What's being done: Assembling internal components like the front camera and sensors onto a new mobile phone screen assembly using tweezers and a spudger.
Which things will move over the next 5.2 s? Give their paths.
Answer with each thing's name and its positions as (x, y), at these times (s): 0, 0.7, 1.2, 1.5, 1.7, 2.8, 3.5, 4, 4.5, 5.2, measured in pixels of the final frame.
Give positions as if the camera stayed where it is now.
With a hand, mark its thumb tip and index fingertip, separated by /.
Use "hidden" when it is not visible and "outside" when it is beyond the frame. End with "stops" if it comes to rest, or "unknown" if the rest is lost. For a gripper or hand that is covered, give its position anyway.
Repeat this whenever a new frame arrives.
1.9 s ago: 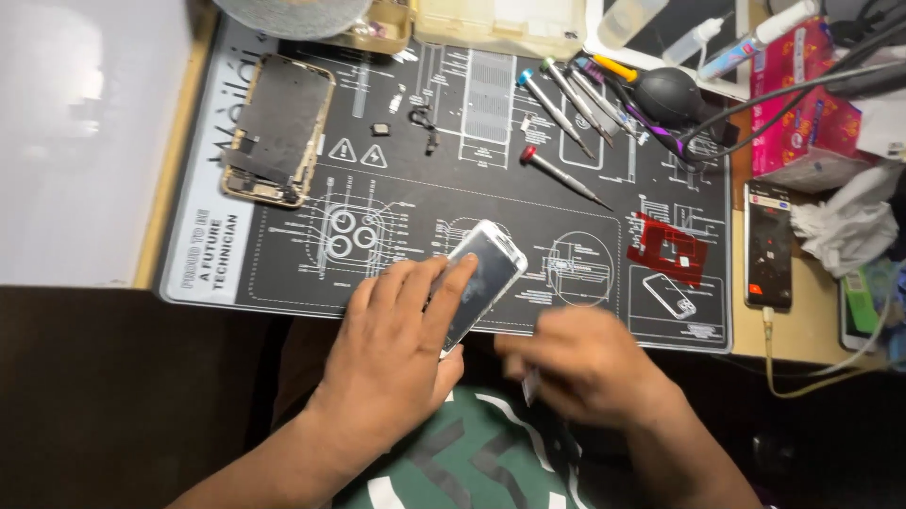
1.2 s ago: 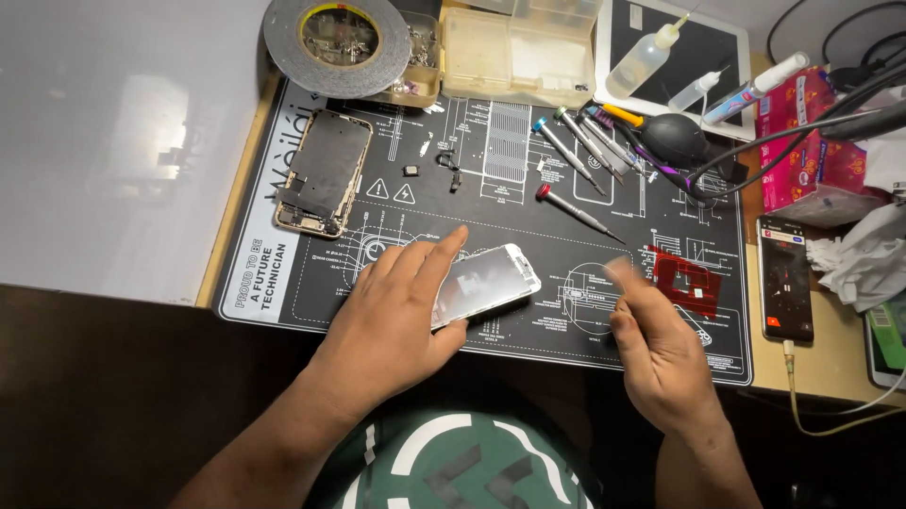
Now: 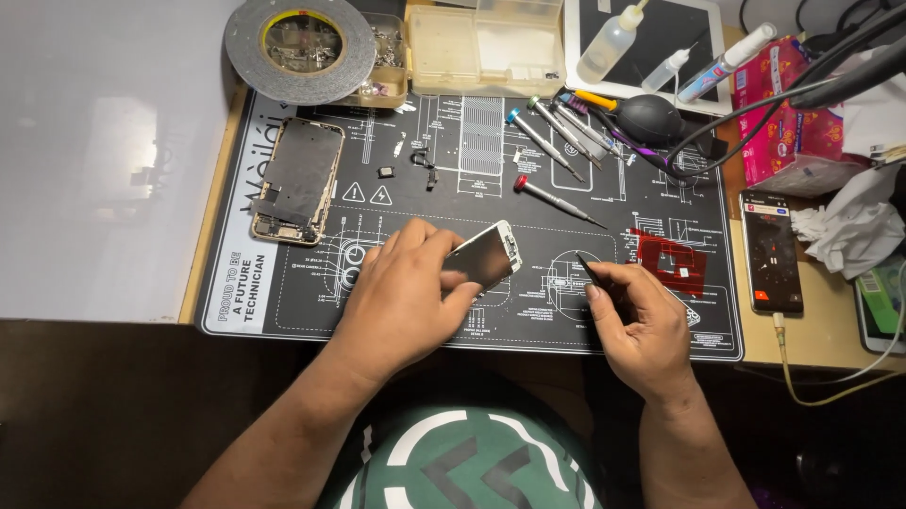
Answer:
white phone screen assembly: (462, 269) (489, 304) (490, 321) (494, 339) (492, 342) (509, 312) (504, 310) (526, 352) (479, 256) (466, 274)
black tweezers: (595, 277) (568, 300) (583, 332) (583, 344) (582, 349) (594, 301) (589, 300) (580, 281) (547, 261) (506, 240)
left hand: (463, 294)/(458, 251) (448, 335)/(463, 308) (447, 332)/(464, 323) (440, 336)/(450, 340) (434, 336)/(440, 346) (461, 331)/(442, 282) (464, 333)/(441, 265) (517, 346)/(535, 311) (490, 266)/(474, 226) (455, 304)/(417, 239)
right hand: (594, 284)/(589, 266) (572, 304)/(571, 290) (564, 330)/(571, 283) (560, 334)/(565, 331) (552, 343)/(565, 340) (580, 310)/(581, 304) (566, 312)/(570, 283) (569, 290)/(553, 262) (523, 273)/(515, 254) (491, 246)/(482, 239)

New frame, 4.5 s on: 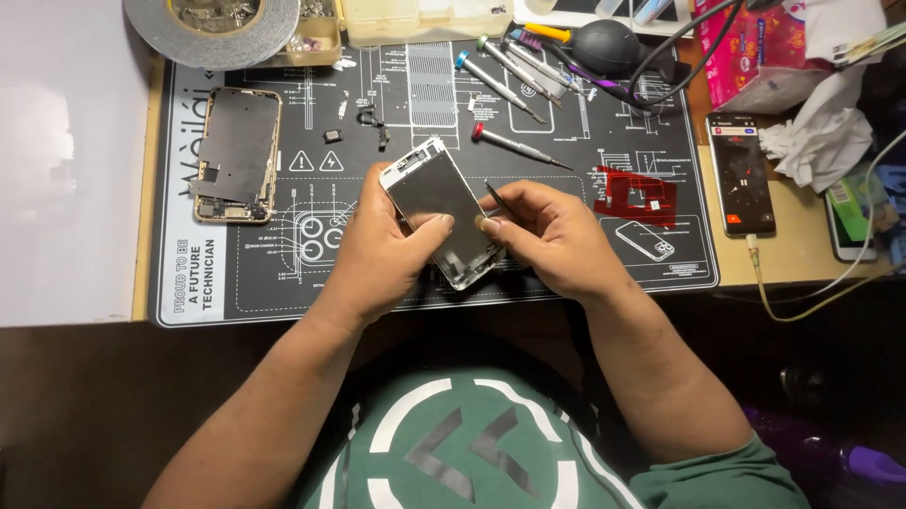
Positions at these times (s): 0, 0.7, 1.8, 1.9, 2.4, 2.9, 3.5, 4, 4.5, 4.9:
white phone screen assembly: (442, 212) (431, 234) (432, 233) (432, 233) (432, 233) (432, 233) (432, 233) (432, 233) (432, 233) (434, 249)
black tweezers: (507, 206) (463, 190) (531, 203) (532, 202) (536, 201) (538, 210) stops
front camera flex cable: (375, 126) (375, 126) (374, 121) (374, 120) (371, 125) (408, 200) (408, 224) (476, 201) (467, 195) (497, 216)
left hand: (451, 220)/(430, 181) (422, 266)/(374, 203) (376, 147)/(372, 149) (374, 142)/(371, 147) (358, 133)/(364, 135) (374, 202)/(387, 205) (380, 221)/(393, 227) (382, 277)/(348, 238) (448, 315)/(408, 279) (465, 318)/(412, 243)
right hand: (488, 224)/(478, 205) (452, 201)/(442, 194) (523, 205)/(521, 197) (525, 202)/(523, 196) (529, 203)/(524, 195) (489, 230)/(484, 212) (434, 232)/(421, 225) (489, 207)/(481, 202) (475, 200)/(482, 199) (490, 224)/(489, 230)

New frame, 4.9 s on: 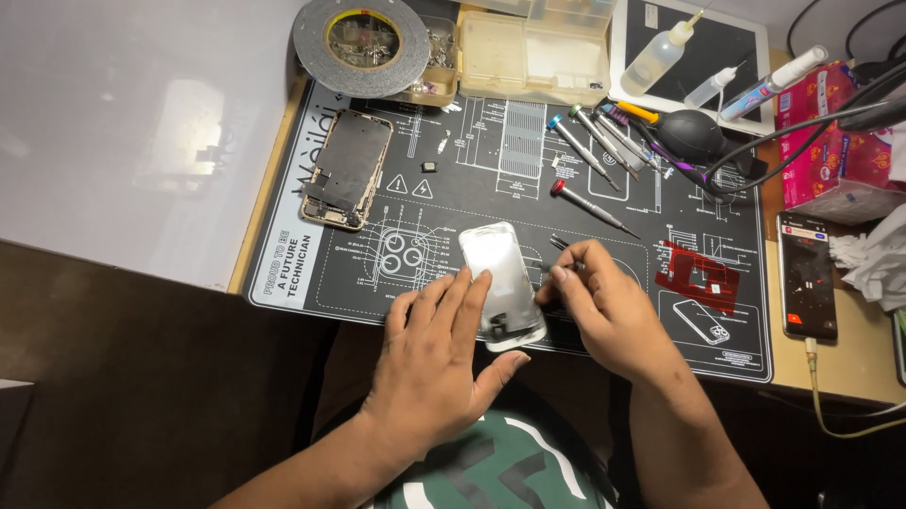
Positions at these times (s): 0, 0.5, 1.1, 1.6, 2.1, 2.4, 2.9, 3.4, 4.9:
white phone screen assembly: (501, 286) (506, 290) (503, 291) (505, 291) (506, 294) (506, 293) (503, 295) (510, 292) (488, 237)
front camera flex cable: (563, 267) (559, 242) (526, 242) (522, 239) (528, 240) (524, 240) (526, 240) (556, 206) (544, 278)
left hand: (523, 356)/(486, 276) (506, 282)/(491, 241) (497, 221)/(495, 224) (496, 229)/(495, 232) (498, 237)/(498, 244) (499, 237)/(496, 242) (499, 237)/(496, 238) (514, 257)/(490, 215) (502, 280)/(499, 270)
right hand: (560, 274)/(556, 279) (567, 249)/(569, 251) (538, 236)/(543, 233) (535, 241)/(538, 236) (534, 235)/(536, 238) (535, 237)/(535, 237) (542, 251)/(536, 236) (581, 216)/(569, 208) (566, 263)/(555, 263)

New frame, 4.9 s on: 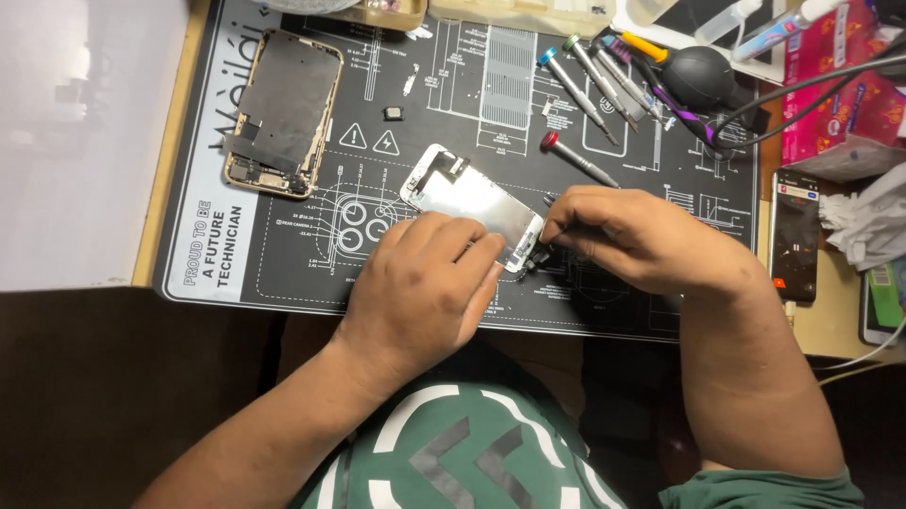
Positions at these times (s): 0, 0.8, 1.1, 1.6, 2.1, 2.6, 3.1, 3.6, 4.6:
white phone screen assembly: (473, 208) (461, 190) (462, 188) (464, 190) stops
black tweezers: hidden hidden hidden hidden hidden (582, 222) (646, 270) (608, 277) (569, 294)
front camera flex cable: (538, 256) (525, 234) (522, 232) (528, 233) (530, 226) stops
left hand: (493, 264)/(491, 253) (488, 239)/(495, 241) (495, 236)/(509, 225) (504, 232)/(508, 225) (502, 230)/(507, 227) (518, 253)/(514, 217) (531, 241)/(515, 246) (513, 248)/(508, 243) (509, 242)/(496, 240)
right hand: (566, 240)/(551, 239) (554, 227)/(537, 232) (550, 225)/(532, 228) (551, 229)/(533, 226) (573, 229)/(556, 178) (593, 248)/(600, 243) (659, 264)/(661, 246) (622, 303)/(639, 288) (566, 304)/(571, 301)

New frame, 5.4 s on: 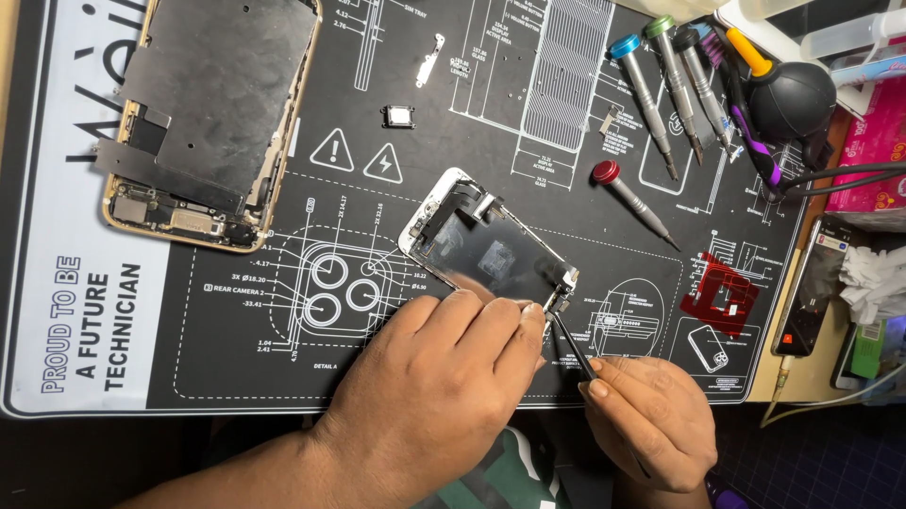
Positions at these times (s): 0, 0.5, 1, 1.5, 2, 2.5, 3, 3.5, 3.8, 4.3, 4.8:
white phone screen assembly: (488, 249) (488, 251) (487, 250) (485, 250) (481, 244) (484, 272) (490, 303) (484, 313) (481, 314) stops
black tweezers: (595, 382) (599, 382) (596, 382) (595, 381) (603, 383) (643, 391) (615, 380) (619, 378) (622, 372) stops
front camera flex cable: (562, 288) (562, 291) (559, 286) (553, 285) (561, 279) (606, 317) (563, 313) (554, 305) (556, 301) stops
left hand: (525, 316)/(517, 330) (519, 313)/(510, 338) (517, 313)/(508, 334) (521, 316)/(516, 327) (532, 325)/(559, 287) (505, 301)/(578, 242) (543, 346)/(534, 301) (499, 318)/(515, 328) (498, 316)/(519, 330) (514, 314)/(523, 325) (508, 320)/(530, 314)
right hand: (584, 381)/(598, 387) (590, 387)/(601, 389) (584, 380)/(594, 382) (586, 384)/(593, 386) (599, 387)/(607, 392) (647, 411)/(661, 410) (611, 390)/(620, 389) (613, 386)/(621, 380) (613, 379)/(622, 374) (609, 374)/(617, 370) (609, 374)/(614, 365)

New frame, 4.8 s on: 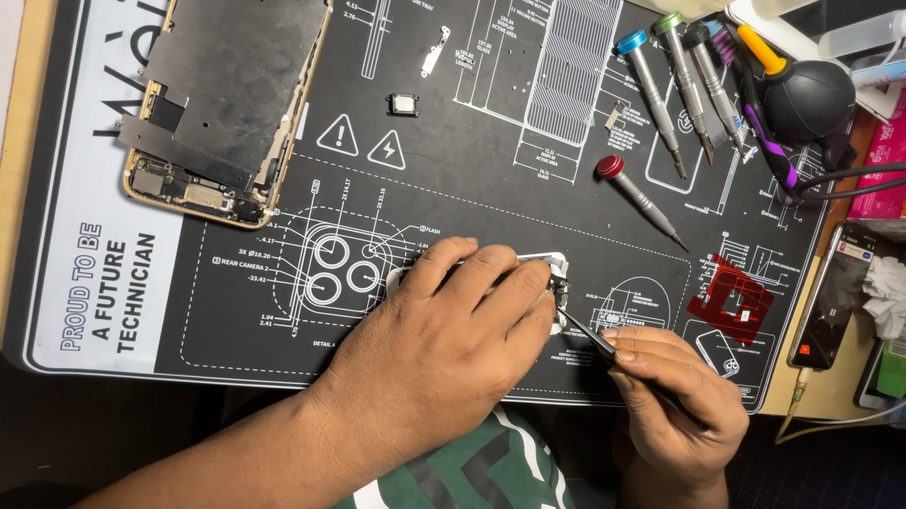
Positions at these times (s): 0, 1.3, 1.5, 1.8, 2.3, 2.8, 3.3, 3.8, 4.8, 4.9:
black tweezers: (626, 362) (674, 306) (672, 305) (668, 304) (666, 294) (666, 292) (666, 297) (664, 300) (656, 364) (656, 363)
left hand: (510, 303)/(533, 299) (537, 315)/(510, 351) (529, 311)/(507, 353) (531, 315)/(510, 347) (532, 309)/(506, 345) (514, 311)/(505, 342) (495, 316)/(515, 324) (501, 316)/(534, 311) (531, 318)/(530, 318) (530, 317)/(532, 317)
right hand: (615, 370)/(620, 360) (681, 293)/(672, 298) (672, 295)/(664, 297) (664, 294)/(656, 296) (669, 288)/(655, 286) (666, 286)/(654, 284) (667, 288)/(653, 286) (664, 291)/(654, 291) (631, 353)/(634, 347) (631, 352)/(633, 343)

